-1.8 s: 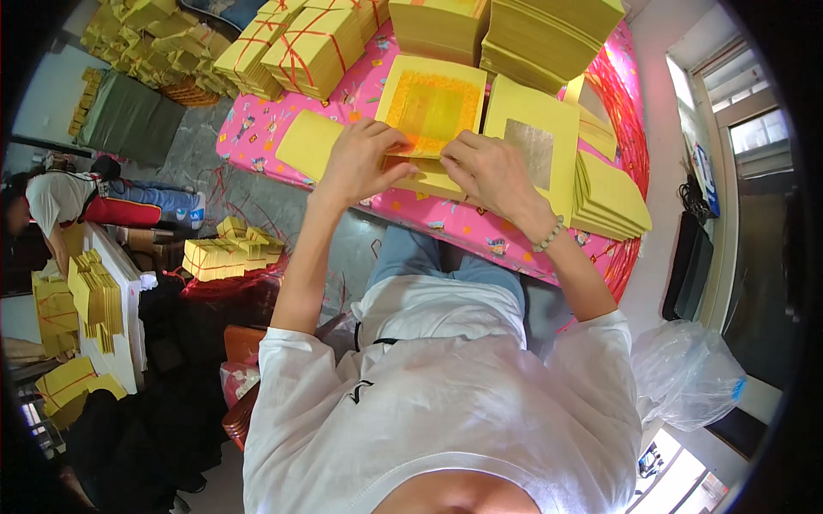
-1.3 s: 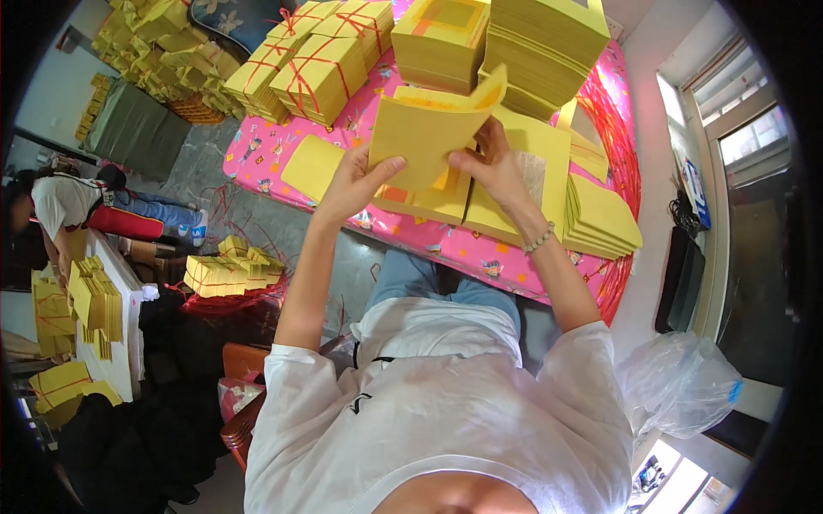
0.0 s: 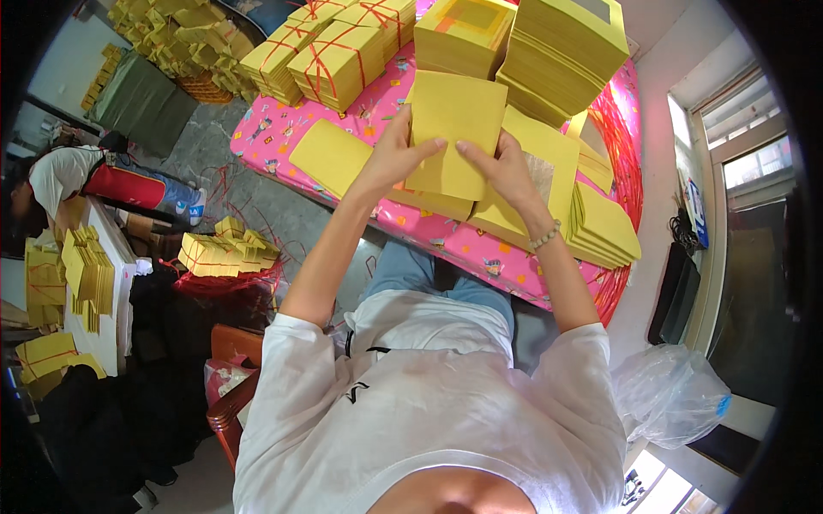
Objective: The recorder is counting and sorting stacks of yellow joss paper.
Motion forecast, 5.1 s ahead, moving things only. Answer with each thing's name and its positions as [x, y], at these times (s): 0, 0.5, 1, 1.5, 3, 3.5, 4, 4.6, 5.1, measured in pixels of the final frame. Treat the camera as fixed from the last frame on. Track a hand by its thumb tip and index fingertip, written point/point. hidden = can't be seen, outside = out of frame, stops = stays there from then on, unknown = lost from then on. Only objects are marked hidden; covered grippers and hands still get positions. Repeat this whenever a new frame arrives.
batch of yellow joss paper sheets: [454, 132] [458, 141] [461, 143] [455, 162] [434, 160] [401, 148] [347, 154] [334, 153] [333, 156]
left hand: [444, 135]/[438, 103] [454, 138]/[452, 119] [452, 143]/[444, 116] [438, 161]/[430, 129] [418, 148]/[418, 130] [386, 150]/[378, 130] [342, 162]/[335, 148] [325, 157]/[317, 149] [324, 161]/[317, 154]
right hand: [461, 145]/[461, 128] [470, 139]/[464, 135] [468, 153]/[466, 139] [483, 138]/[477, 135] [458, 188]/[455, 195] [445, 178]/[444, 180] [446, 157]/[447, 147] [461, 186]/[462, 171] [454, 200]/[459, 173]

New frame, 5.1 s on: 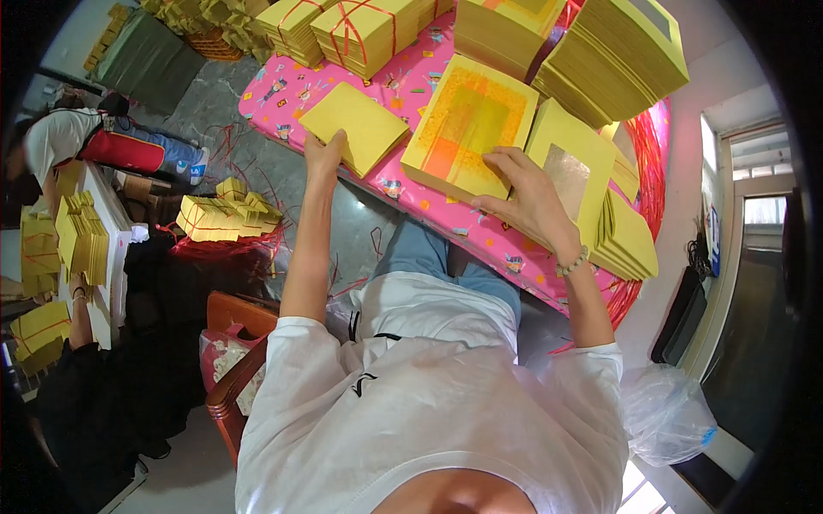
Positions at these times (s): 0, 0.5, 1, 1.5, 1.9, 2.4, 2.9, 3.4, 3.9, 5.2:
batch of yellow joss paper sheets: [354, 126] [359, 126] [382, 132] stops
batch of yellow joss paper sheets: [471, 125] [471, 125] [480, 124] [482, 125] [487, 119] [493, 128] [499, 132] [503, 130] [500, 132] [509, 141]
left hand: [341, 129]/[333, 121] [332, 127]/[298, 115] [423, 167]/[421, 144] [423, 167]/[419, 147] [442, 162]/[449, 144] [446, 142]/[458, 126] [453, 137]/[445, 111] [473, 130]/[474, 97] [469, 136]/[471, 110] [490, 118]/[492, 107]
right hand: [485, 191]/[494, 163] [484, 193]/[489, 185] [487, 177]/[494, 179] [485, 176]/[489, 178] [489, 172]/[496, 172] [500, 160]/[528, 111] [484, 174]/[489, 137] [502, 148]/[512, 115] [497, 156]/[510, 120] [521, 132]/[511, 122]

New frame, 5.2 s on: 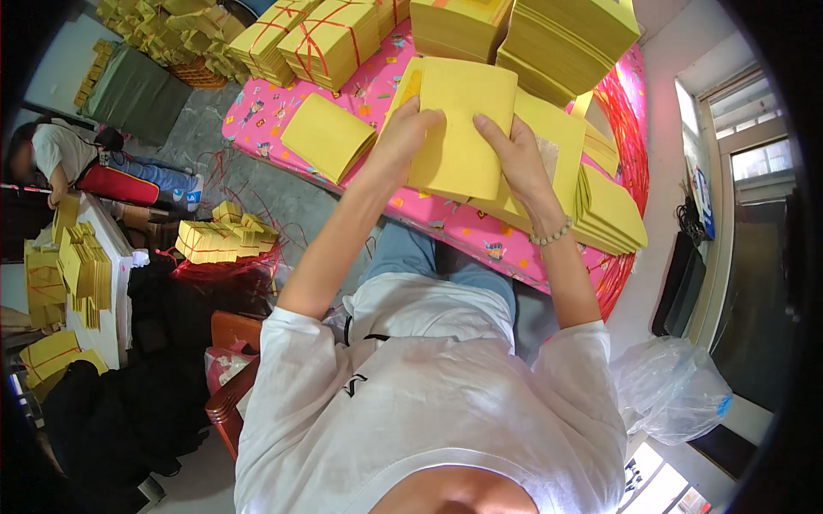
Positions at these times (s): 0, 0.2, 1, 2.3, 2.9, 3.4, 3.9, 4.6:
batch of yellow joss paper sheets: [463, 127] [465, 128] [471, 137] [437, 149] [393, 131] [313, 125] [329, 132] [325, 133]
left hand: [446, 109]/[450, 99] [448, 117]/[448, 94] [445, 140]/[444, 111] [413, 129]/[418, 113] [372, 123]/[373, 105] [294, 129]/[294, 120] [312, 132]/[308, 130] [310, 134]/[303, 131]
right hand: [478, 118]/[470, 111] [480, 129]/[475, 113] [479, 152]/[479, 124] [460, 146]/[461, 159] [436, 161]/[438, 172] [455, 154]/[453, 144] [461, 171]/[461, 157] [458, 181]/[461, 167]

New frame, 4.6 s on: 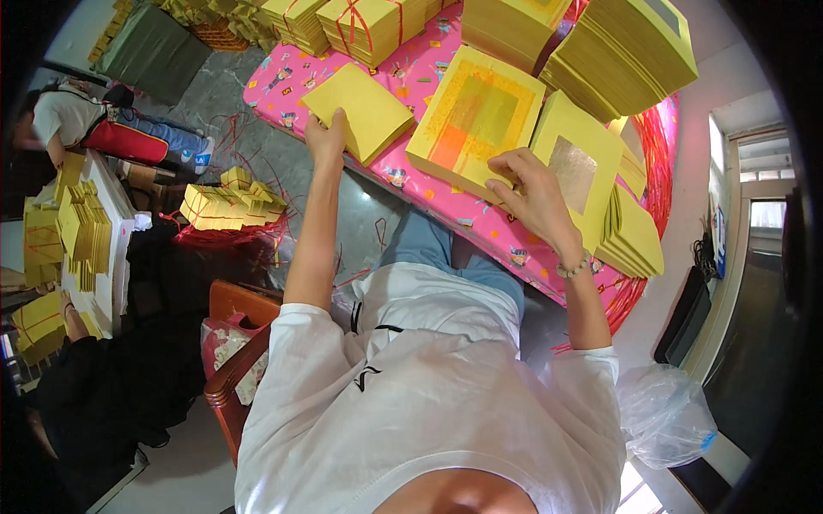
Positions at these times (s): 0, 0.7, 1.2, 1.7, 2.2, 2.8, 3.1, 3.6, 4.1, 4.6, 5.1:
batch of yellow joss paper sheets: [476, 120] [476, 120] [481, 111] [483, 111] [481, 111] [488, 108] [492, 121] [503, 132] [508, 129] stops
left hand: [340, 108]/[331, 104] [338, 109]/[299, 105] [431, 153]/[429, 128] [431, 152]/[427, 134] [431, 152]/[427, 134] [453, 136]/[457, 128] [459, 132]/[470, 123] [469, 131]/[460, 104] [484, 128]/[487, 94] [498, 120]/[503, 112] [499, 119]/[506, 111]
right hand: [496, 182]/[499, 168] [487, 188]/[494, 174] [493, 174]/[497, 173] [495, 169]/[500, 168] [494, 169]/[499, 168] [503, 158]/[514, 143] [508, 143]/[549, 106] [489, 172]/[498, 131] [509, 146]/[525, 111] [526, 125]/[523, 113] [529, 125]/[527, 112]

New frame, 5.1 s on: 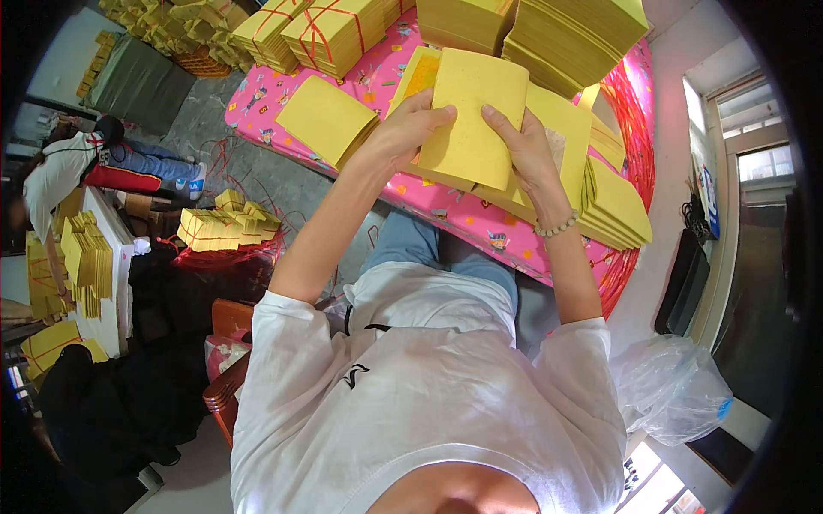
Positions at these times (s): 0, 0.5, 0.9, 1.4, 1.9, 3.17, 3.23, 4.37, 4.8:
batch of yellow joss paper sheets: [473, 117] [463, 114] [471, 110] [468, 118] [471, 126] [429, 149] [424, 147] [410, 178] [369, 161]
right hand: [485, 109]/[485, 97] [463, 136]/[470, 112] [476, 114]/[474, 107] [479, 104]/[473, 105] [496, 109]/[486, 102] [453, 165]/[450, 166] [451, 171]/[448, 171] [453, 123]/[449, 131] [410, 143]/[412, 156]

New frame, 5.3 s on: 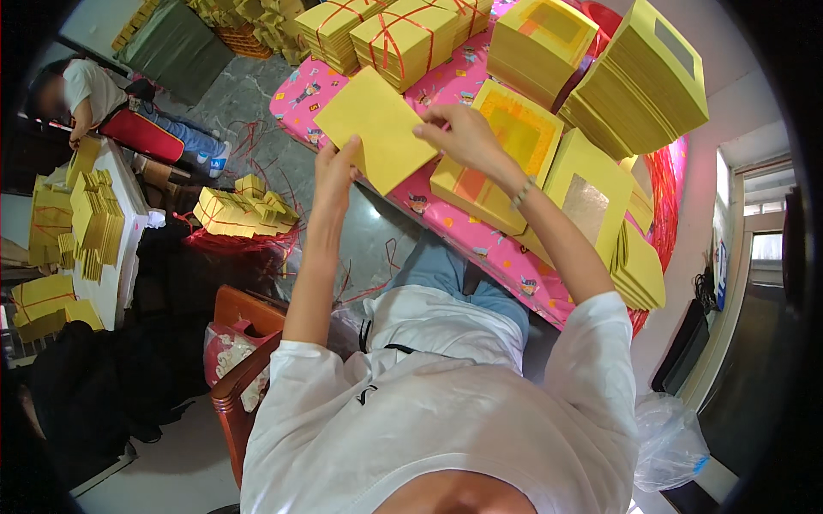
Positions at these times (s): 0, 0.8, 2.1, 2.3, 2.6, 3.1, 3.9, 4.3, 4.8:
batch of yellow joss paper sheets: [507, 148] [507, 148] [507, 148] [520, 160] [518, 158] [519, 157] [511, 132] [498, 139] [533, 173]
left hand: [354, 133]/[360, 130] [367, 135]/[361, 139] [449, 189]/[453, 176] [448, 188]/[452, 176] [446, 185]/[449, 173] [450, 186]/[451, 172] [429, 136]/[434, 124] [419, 146]/[420, 127] [469, 165]/[474, 141]
right hand: [419, 133]/[425, 123] [416, 130]/[425, 122] [501, 208]/[508, 207] [503, 203]/[510, 203] [506, 201]/[510, 205] [505, 199]/[510, 200] [603, 142]/[584, 121] [595, 129]/[549, 110] [599, 125]/[546, 110]

